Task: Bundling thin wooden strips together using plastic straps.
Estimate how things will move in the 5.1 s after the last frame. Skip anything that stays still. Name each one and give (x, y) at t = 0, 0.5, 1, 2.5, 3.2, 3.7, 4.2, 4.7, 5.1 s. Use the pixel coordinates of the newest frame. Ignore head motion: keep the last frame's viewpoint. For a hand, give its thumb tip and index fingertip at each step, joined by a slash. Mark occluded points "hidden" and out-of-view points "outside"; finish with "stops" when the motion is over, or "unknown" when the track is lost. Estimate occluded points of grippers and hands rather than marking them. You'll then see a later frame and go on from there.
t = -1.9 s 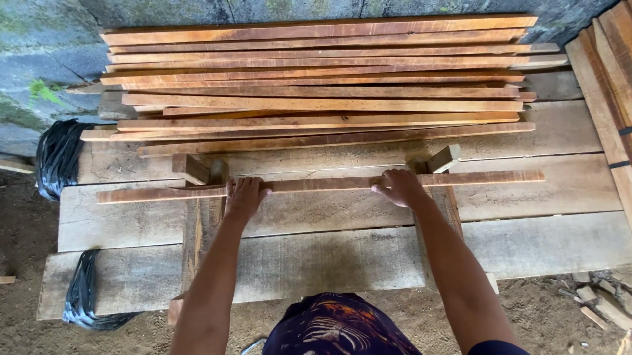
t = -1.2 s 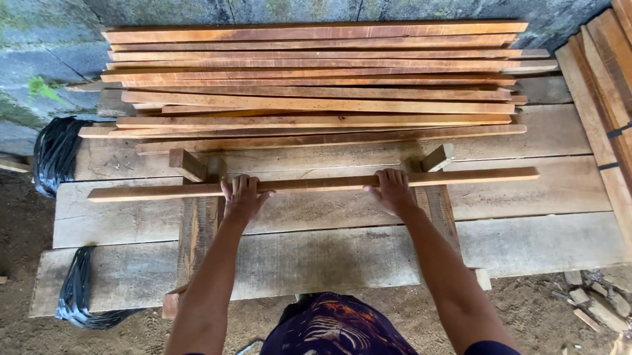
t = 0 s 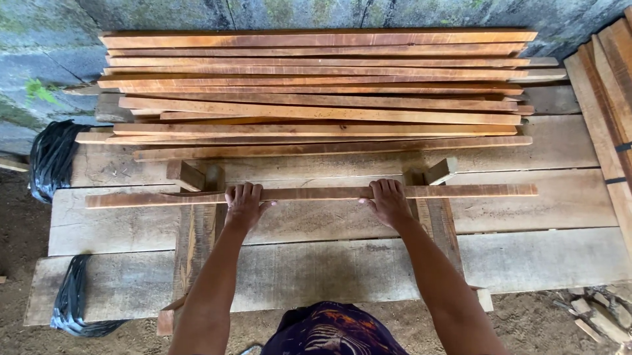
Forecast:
orange-brown wooden strip: (321, 101) (321, 101) (321, 101) (321, 101) (321, 101) (315, 102) (325, 114) (327, 115) (311, 114)
left hand: (272, 203)/(260, 190) (283, 196)/(278, 185) (306, 197)/(304, 186) (269, 189)/(255, 196) (250, 118)/(246, 113) (269, 113)/(267, 96) (272, 121)/(262, 104) (272, 123)/(261, 110) (261, 125)/(241, 107)
right hand: (365, 201)/(373, 187) (359, 200)/(369, 188) (319, 199)/(319, 187) (373, 186)/(387, 194) (378, 115)/(382, 105) (359, 111)/(369, 99) (362, 121)/(374, 112) (369, 120)/(383, 112) (365, 128)/(386, 113)

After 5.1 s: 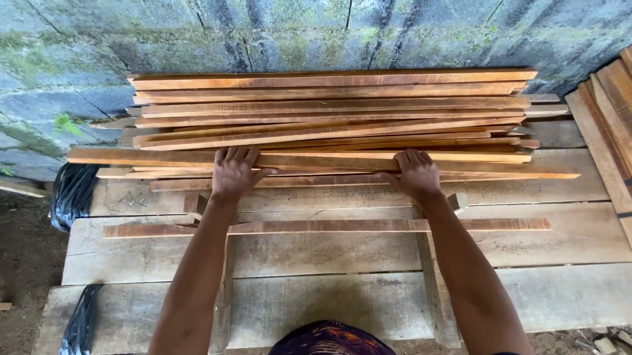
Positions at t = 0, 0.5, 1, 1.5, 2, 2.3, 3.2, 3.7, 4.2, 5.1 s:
orange-brown wooden strip: (326, 163) (318, 207) (316, 225) (322, 227) stops
left hand: (275, 172)/(255, 155) (255, 216)/(234, 199) (261, 233)/(243, 221) (270, 236)/(254, 224) (270, 238)/(257, 227) (270, 239)/(258, 226) (268, 235)/(259, 220) (273, 244)/(259, 224) (303, 236)/(301, 220) (269, 238)/(264, 225)
right hand: (378, 175)/(399, 161) (390, 210)/(411, 197) (392, 227)/(400, 210) (381, 230)/(387, 215) (374, 237)/(378, 222) (375, 238)/(379, 223) (378, 232)/(381, 217) (371, 240)/(379, 220) (350, 235)/(350, 218) (388, 237)/(398, 224)

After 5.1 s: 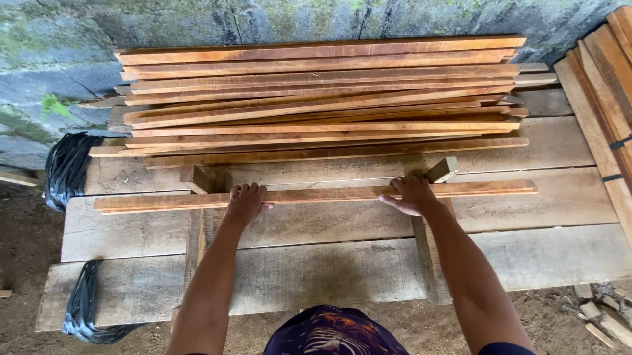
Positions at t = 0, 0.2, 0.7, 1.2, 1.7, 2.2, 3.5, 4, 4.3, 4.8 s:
pale orange wooden strip: (325, 126) (325, 126) (325, 126) (325, 126) (325, 126) (319, 121) (320, 136) (325, 181) (326, 203) (325, 221)
left hand: (266, 205)/(261, 193) (266, 206)/(261, 193) (279, 203)/(269, 196) (284, 193)/(273, 197) (267, 166)/(262, 168) (270, 136)/(266, 120) (257, 152)/(246, 136) (248, 195)/(240, 179) (253, 207)/(250, 199) (265, 227)/(255, 213)
right hand: (382, 200)/(392, 189) (358, 201)/(369, 196) (356, 198)/(368, 195) (353, 192)/(369, 195) (370, 160)/(375, 162) (365, 131)/(369, 120) (384, 145)/(389, 125) (389, 184)/(398, 164) (392, 199)/(393, 186) (378, 222)/(385, 209)

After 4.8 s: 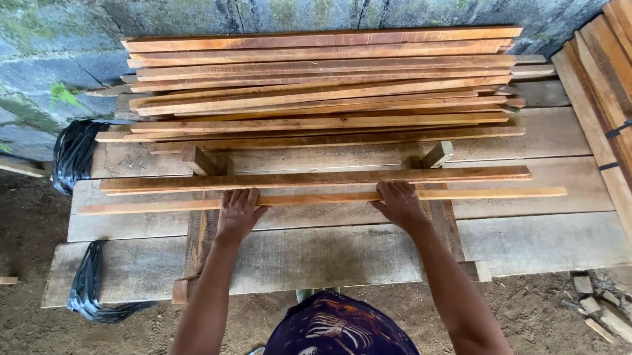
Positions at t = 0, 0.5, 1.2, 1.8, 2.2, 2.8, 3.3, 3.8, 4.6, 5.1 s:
left hand: (265, 209)/(256, 195) (268, 203)/(256, 192) (256, 202)/(257, 194) (278, 202)/(281, 192) (278, 202)/(278, 198) (274, 198)/(279, 196) (273, 200)/(274, 195) (275, 196)/(275, 193) (286, 203)/(293, 171) (289, 202)/(295, 174)
right hand: (375, 204)/(381, 191) (365, 200)/(366, 187) (367, 196)/(367, 192) (372, 188)/(370, 188) (375, 197)/(373, 192) (372, 193)/(374, 191) (373, 197)/(374, 191) (373, 193)/(374, 189) (378, 198)/(374, 175) (347, 199)/(337, 179)

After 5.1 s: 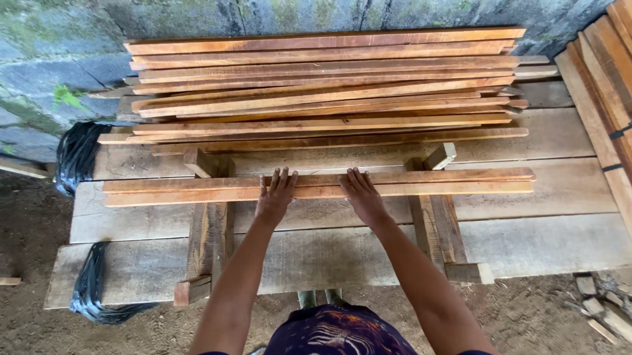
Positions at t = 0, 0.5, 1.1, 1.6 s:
left hand: (290, 200)/(296, 172) (265, 199)/(265, 172) (269, 187)/(269, 171) (272, 182)/(267, 178)
right hand: (348, 197)/(338, 177) (398, 197)/(393, 168) (391, 181)/(394, 170) (387, 178)/(392, 170)

